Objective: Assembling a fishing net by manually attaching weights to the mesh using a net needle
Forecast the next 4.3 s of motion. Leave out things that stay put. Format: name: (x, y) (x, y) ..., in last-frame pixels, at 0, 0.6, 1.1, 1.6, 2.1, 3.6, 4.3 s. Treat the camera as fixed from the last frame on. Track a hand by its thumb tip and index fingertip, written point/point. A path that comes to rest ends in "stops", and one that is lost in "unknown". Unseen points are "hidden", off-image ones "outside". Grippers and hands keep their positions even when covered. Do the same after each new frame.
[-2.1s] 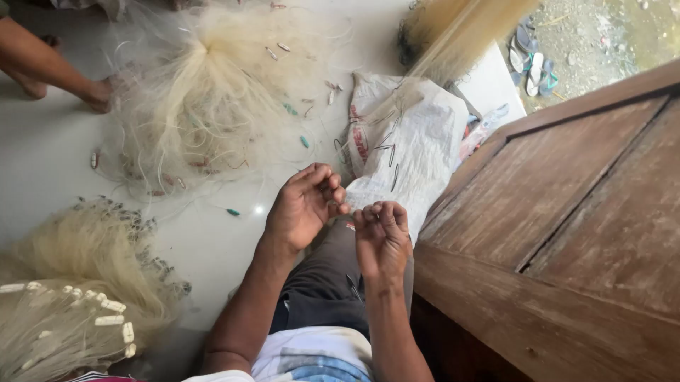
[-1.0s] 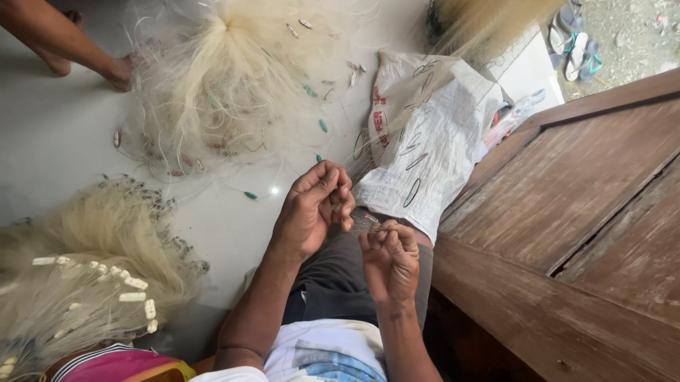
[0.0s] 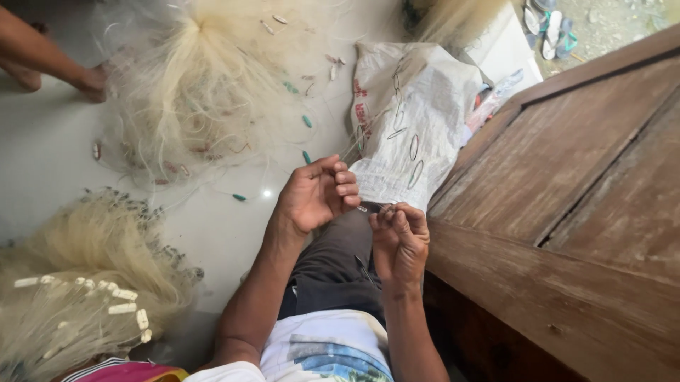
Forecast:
dark net needle: (363, 267) (363, 267) (363, 267) (363, 267) (363, 267) (330, 229) (389, 196)
nylon fishing net with ring weights: (398, 101) (400, 107) (393, 107) (395, 112) (381, 122) (396, 120) (385, 116)
left hand: (338, 157)/(340, 168) (345, 157)/(354, 156) (343, 160)/(341, 168) (339, 186)/(330, 182) (342, 190)/(334, 187) (344, 195)/(340, 190) (354, 198)/(337, 188)
right hand: (397, 213)/(396, 209) (406, 216)/(407, 215) (398, 213)/(401, 209) (386, 210)/(385, 205) (388, 205)/(389, 201) (347, 235)/(333, 217) (392, 205)/(385, 188)

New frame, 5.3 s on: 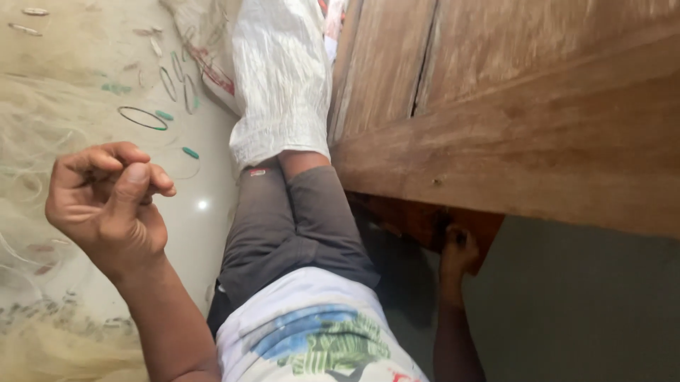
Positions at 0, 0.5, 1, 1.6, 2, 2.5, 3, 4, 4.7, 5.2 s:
black-handled scissors: (446, 225) (438, 225) (411, 229) (330, 242) (181, 174) (194, 159) (205, 160) (266, 208) (472, 236) (436, 230)
nylon fishing net with ring weights: (183, 69) (141, 57) (123, 23) (95, 22) (98, 57) (119, 50) (140, 49) (136, 32) (196, 36) (130, 24)
left hand: (140, 168)/(115, 173) (148, 178)/(129, 178) (154, 164)/(130, 166) (158, 171)/(118, 173) (158, 178)/(130, 175) (185, 171)/(157, 166) (197, 178)/(169, 171) (159, 164)/(142, 167) (144, 149)/(135, 150) (135, 156)/(121, 156)
right hand: (449, 231)/(453, 227) (439, 230)/(450, 235) (378, 274)/(379, 259) (338, 251)/(333, 224) (224, 185)/(206, 148) (226, 169)/(205, 141) (232, 163)/(211, 143) (288, 215)/(280, 190) (464, 237)/(470, 233) (414, 258)/(415, 250)

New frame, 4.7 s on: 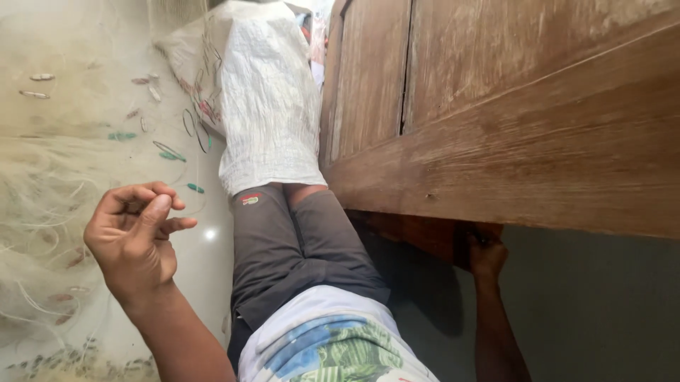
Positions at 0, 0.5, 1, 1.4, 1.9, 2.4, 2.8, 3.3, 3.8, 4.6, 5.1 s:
dark net needle: hidden hidden (147, 211) (173, 197) (186, 193) (199, 190) (209, 188) (211, 196) (212, 189) (250, 175) (310, 152)
black-handled scissors: (478, 238) (443, 236) stops
nylon fishing net with ring weights: (202, 90) (145, 90) (140, 97) (134, 100) (143, 102) (144, 101) (146, 106) (152, 104) (158, 107) (157, 108) (164, 106)
left hand: (164, 197)/(157, 198) (157, 204)/(145, 206) (159, 211)/(154, 207) (167, 205)/(155, 200) (175, 199)/(157, 199) (178, 199)/(162, 199) (178, 198)/(163, 198) (173, 198)/(167, 192) (188, 201)/(170, 189) (182, 195)/(162, 194) (191, 198)/(169, 192)
right hand: (471, 239)/(476, 235) (424, 265)/(424, 257) (177, 218)/(145, 213) (180, 199)/(149, 188) (210, 179)/(195, 173) (215, 159)/(205, 156) (187, 188)/(185, 190) (182, 201)/(183, 203) (191, 186)/(193, 190) (221, 174)/(224, 174) (278, 149)/(281, 150)

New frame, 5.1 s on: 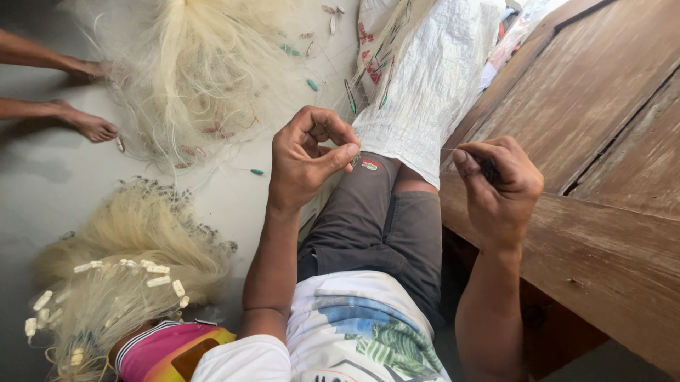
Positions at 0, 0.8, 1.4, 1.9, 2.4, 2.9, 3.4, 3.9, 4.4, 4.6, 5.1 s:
dark net needle: (487, 168) (488, 174) (363, 143) (369, 147) (337, 163) (366, 197) (374, 170) (421, 162) (373, 157) (390, 180) hidden
nylon fishing net with ring weights: (387, 55) (384, 56) (384, 47) (393, 44) (396, 39) (398, 34) (396, 36) (394, 33) (398, 32) (399, 32) (403, 42)
left hand: (355, 149)/(341, 132) (356, 149)/(342, 134) (348, 144)/(333, 134) (354, 151)/(340, 137) (353, 144)/(339, 135) (353, 151)/(334, 139) (353, 145)/(333, 136) (351, 144)/(334, 138) (347, 148)/(330, 142) (346, 148)/(330, 144) (352, 160)/(334, 154)
right hand: (456, 147)/(458, 149) (458, 154)/(461, 155) (365, 146)/(358, 127) (373, 151)/(373, 126) (324, 194)/(316, 196) (369, 188)/(385, 164) (376, 156)/(375, 136) (430, 167)/(431, 156) (371, 163)/(373, 150) (385, 177)/(382, 172) (393, 224)/(385, 225)

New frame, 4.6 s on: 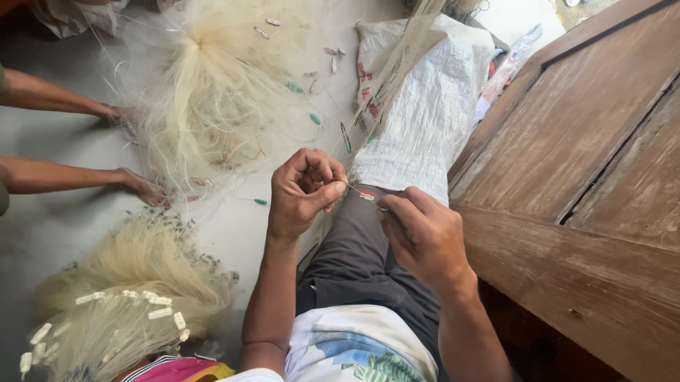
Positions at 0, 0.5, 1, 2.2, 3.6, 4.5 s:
nylon fishing net with ring weights: (391, 80) (394, 88) (380, 105) (406, 114) (397, 113) (396, 115)
left hand: (345, 182)/(330, 178) (351, 192)/(334, 187) (347, 206)/(325, 205) (366, 212)/(369, 212) (365, 209)/(364, 204) (360, 208)/(358, 203)
right hand: (382, 209)/(379, 204) (390, 254)/(383, 254) (375, 272)/(367, 277) (385, 276)/(377, 277) (393, 210)/(383, 196) (417, 236)/(416, 228)

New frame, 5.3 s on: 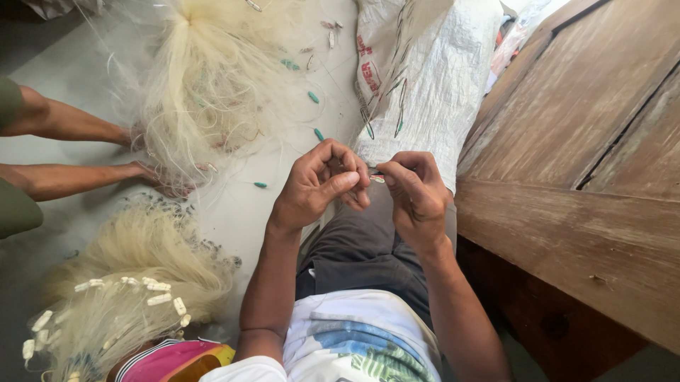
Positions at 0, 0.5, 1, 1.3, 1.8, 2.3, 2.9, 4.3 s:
dark net needle: (378, 172) (376, 182) (382, 179) (383, 181) (383, 183) (382, 187) (408, 210) (424, 182)
nylon fishing net with ring weights: (393, 72) (388, 75) (383, 81) (385, 82) (384, 85) (385, 84) (387, 85) (376, 76)
left hand: (355, 175)/(352, 171) (357, 177)/(357, 172) (349, 179)/(347, 174) (351, 180)/(350, 175) (353, 182)/(353, 178) (356, 183)/(355, 177) (355, 175)/(355, 172) (359, 181)/(339, 165)
right hand: (391, 171)/(379, 166) (381, 186)/(380, 163) (399, 177)/(410, 144) (398, 178)/(410, 146) (400, 181)/(409, 149) (399, 183)/(408, 152) (413, 229)/(421, 218) (400, 184)/(395, 182)

